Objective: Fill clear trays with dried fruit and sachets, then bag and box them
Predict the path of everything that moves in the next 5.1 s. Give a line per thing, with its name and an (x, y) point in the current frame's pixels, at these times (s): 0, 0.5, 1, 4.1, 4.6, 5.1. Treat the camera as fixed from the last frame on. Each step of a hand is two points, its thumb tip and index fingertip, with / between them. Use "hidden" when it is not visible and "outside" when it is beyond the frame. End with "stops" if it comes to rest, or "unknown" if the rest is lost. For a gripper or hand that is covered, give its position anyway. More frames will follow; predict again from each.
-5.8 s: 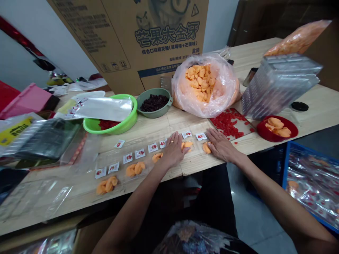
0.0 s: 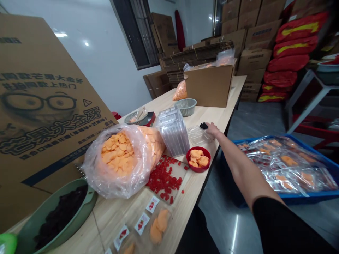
small round black lid: (203, 126) (202, 135) (200, 157) hidden hidden hidden

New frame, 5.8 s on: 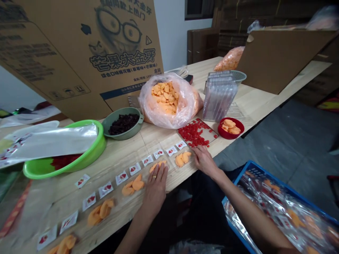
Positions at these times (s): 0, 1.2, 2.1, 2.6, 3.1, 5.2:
handful of dark dried fruit: hidden hidden hidden hidden (130, 122) (202, 148)
left hand: (159, 183)/(167, 167) (122, 215)/(124, 200) (61, 253)/(50, 244) (65, 246)/(61, 230) (63, 222)/(64, 211) unknown
right hand: (196, 155)/(189, 150) (209, 142)/(211, 141) (126, 133)/(127, 127) unknown

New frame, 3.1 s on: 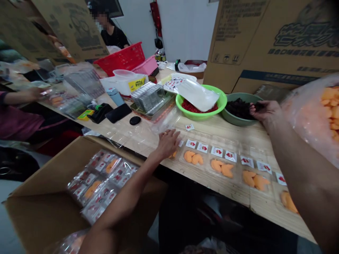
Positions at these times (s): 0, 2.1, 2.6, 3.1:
handful of dark dried fruit: (258, 108) outside hidden outside
right hand: (260, 105)/(257, 103) outside unknown

